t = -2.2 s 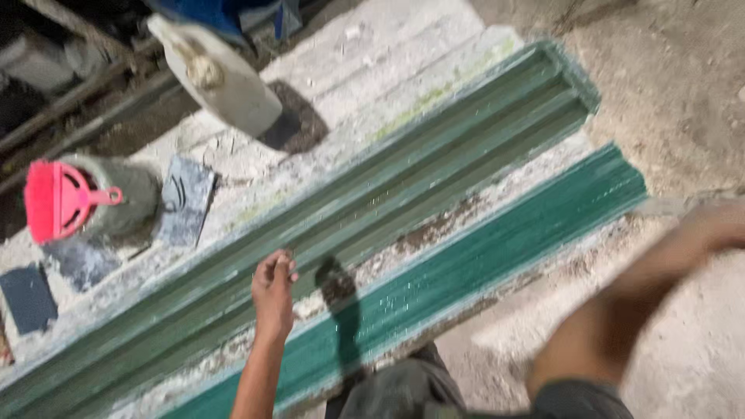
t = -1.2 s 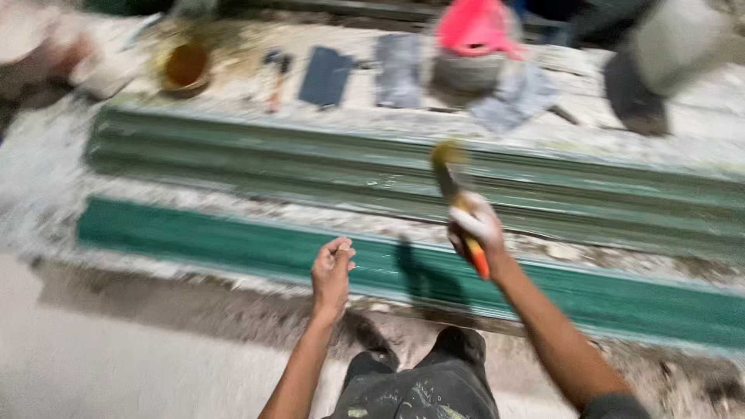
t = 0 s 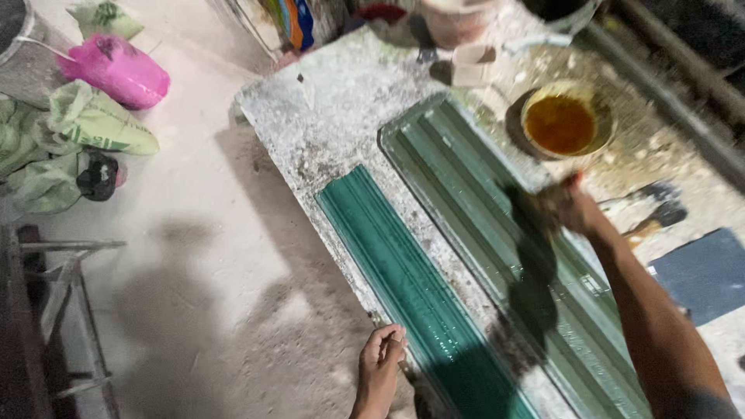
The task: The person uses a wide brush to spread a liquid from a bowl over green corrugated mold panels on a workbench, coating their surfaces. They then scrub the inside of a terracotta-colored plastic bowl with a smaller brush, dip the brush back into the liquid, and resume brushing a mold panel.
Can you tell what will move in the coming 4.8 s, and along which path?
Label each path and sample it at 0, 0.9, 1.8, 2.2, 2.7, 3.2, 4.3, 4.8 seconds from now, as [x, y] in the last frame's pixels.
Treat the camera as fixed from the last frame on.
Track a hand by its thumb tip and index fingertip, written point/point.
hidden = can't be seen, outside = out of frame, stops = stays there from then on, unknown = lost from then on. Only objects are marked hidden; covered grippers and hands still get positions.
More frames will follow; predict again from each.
wide yellow brush with orange handle tip: [554, 198] [610, 347] [458, 144] [500, 235] outside [461, 159] outside outside
left hand: [396, 333]/[400, 329] [469, 301]/[469, 299] [386, 167]/[390, 168] [397, 173]/[400, 176] [396, 189]/[398, 189] [383, 163]/[387, 164] [496, 321]/[502, 302] [447, 270]/[451, 240]
right hand: [546, 204]/[547, 207] [610, 377]/[615, 363] [455, 156]/[462, 158] [483, 253]/[506, 227] outside [454, 162]/[458, 165] outside [569, 414]/outside

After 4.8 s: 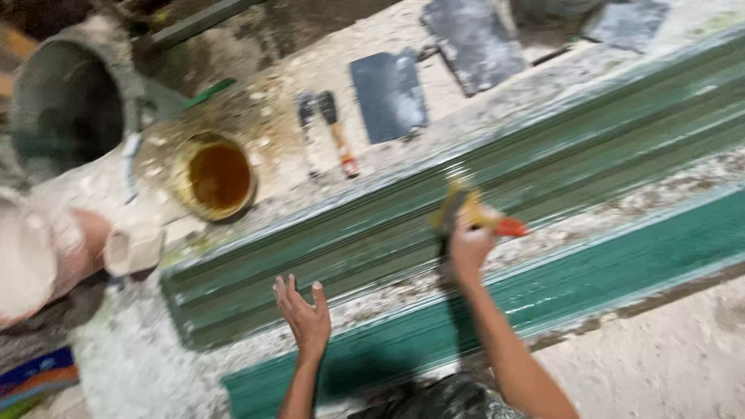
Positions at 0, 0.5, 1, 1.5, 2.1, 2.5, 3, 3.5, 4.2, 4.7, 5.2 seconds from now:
wide yellow brush with orange handle tip: [473, 214] [210, 284] [389, 229] [665, 148] [241, 281] [261, 267] [562, 161] [386, 271] [233, 286] [480, 213] [598, 181]
left hand: [316, 288]/[289, 276] [201, 332]/[198, 323] [199, 332]/[194, 324] [188, 334]/[186, 327] [209, 329]/[205, 317] [224, 323]/[210, 317] [308, 316]/[305, 302] [282, 331]/[283, 319] [234, 356]/[240, 345] [308, 311]/[310, 301] [323, 311]/[321, 301]
right hand: [464, 213]/[477, 209] [204, 293]/[222, 283] [393, 243]/[391, 222] [650, 129]/[673, 127] [224, 286]/[237, 271] [263, 281]/[276, 268] [556, 170]/[571, 172] [372, 268]/[387, 255] [233, 296]/[241, 287] [480, 225]/[481, 207] [583, 164]/[593, 184]

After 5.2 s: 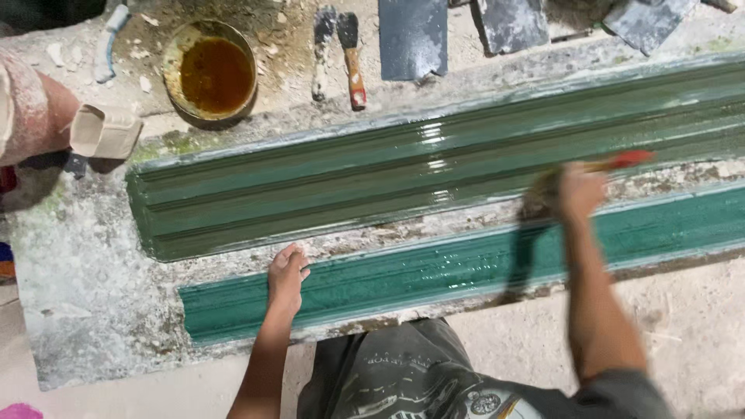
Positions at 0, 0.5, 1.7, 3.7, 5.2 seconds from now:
wide yellow brush with orange handle tip: [576, 172] [253, 204] [192, 229] [705, 153] [597, 141]
left hand: [298, 249]/[297, 242] [256, 266]/[256, 256] [216, 282]/[217, 273] [540, 175]/[528, 169] [568, 207]/[560, 204]
right hand: [568, 153]/[571, 175] [269, 216]/[279, 204] [202, 246]/[187, 229] [704, 151]/[720, 139] [611, 155]/[598, 132]

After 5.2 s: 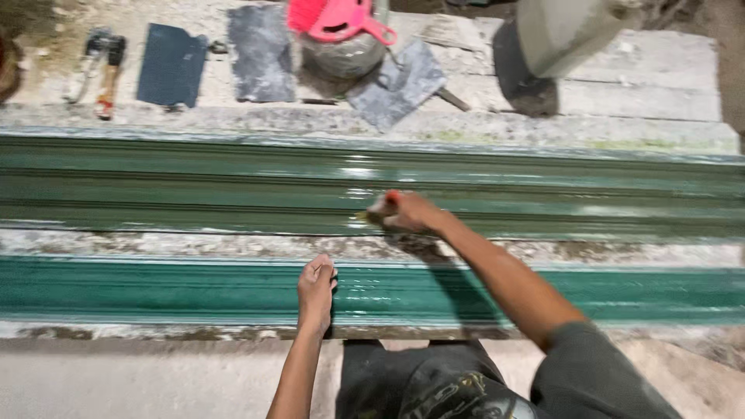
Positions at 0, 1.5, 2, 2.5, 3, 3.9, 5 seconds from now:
wide yellow brush with orange handle tip: [380, 209] outside [744, 225] [504, 212] [337, 194] [713, 207] [476, 195]
left hand: [330, 264]/[331, 260] [513, 258]/[505, 253] [506, 257]/[500, 253] [427, 257]/[425, 254] [339, 264]/[336, 262] [511, 238]/[505, 235] [405, 235]/[402, 231]
right hand: [386, 224]/[386, 202] [738, 239]/[721, 232] [740, 235]/[729, 230] [508, 227]/[497, 218] [342, 206]/[328, 191] [718, 211]/[723, 209] [463, 202]/[464, 192]

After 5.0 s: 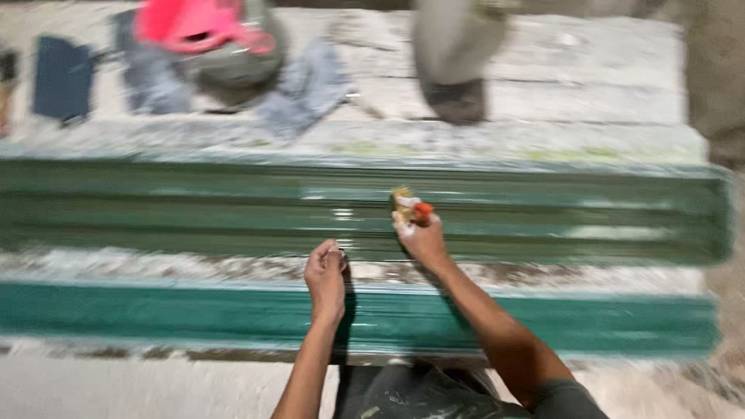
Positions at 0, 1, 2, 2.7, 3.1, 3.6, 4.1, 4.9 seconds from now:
wide yellow brush with orange handle tip: [410, 207] [450, 186] [655, 197] [479, 170] [219, 146] [258, 188] [579, 210] [706, 190]
left hand: [332, 249]/[333, 244] [324, 245]/[325, 240] [495, 234]/[489, 227] [391, 236]/[389, 230] [248, 259]/[250, 252] [232, 253]/[236, 247] [388, 225]/[388, 219] [450, 233]/[448, 229]
right hand: [394, 215]/[398, 203] [450, 193]/[456, 180] [670, 215]/[653, 197] [500, 178]/[479, 166] [229, 163]/[227, 160] [272, 193]/[243, 174] [588, 224]/[593, 206] [676, 202]/[680, 222]

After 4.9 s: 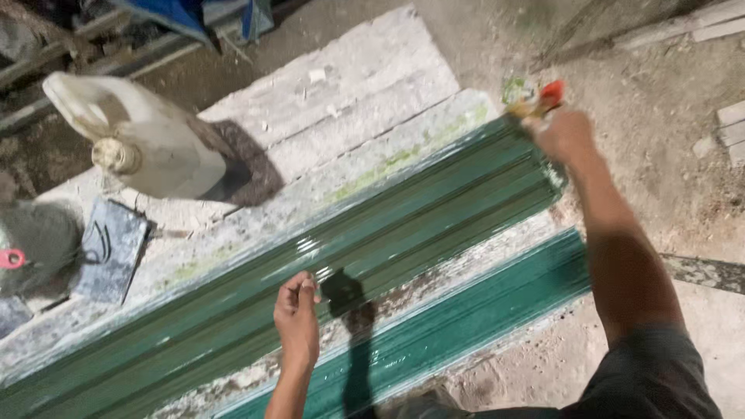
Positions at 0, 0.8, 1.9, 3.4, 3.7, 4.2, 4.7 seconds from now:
wide yellow brush with orange handle tip: [534, 107] [182, 284] [441, 175] [382, 248] [613, 177] [387, 320] outside
left hand: [306, 285]/[309, 279] [137, 390]/[143, 380] [250, 328]/[254, 319] [278, 338]/[279, 332] [280, 366]/[281, 358] [242, 398]/[246, 388] outside
right hand: [516, 132]/[534, 145] [176, 299]/[190, 283] [457, 193]/[447, 169] [387, 254]/[390, 242] [592, 182]/[604, 181] [378, 329]/[389, 324] outside

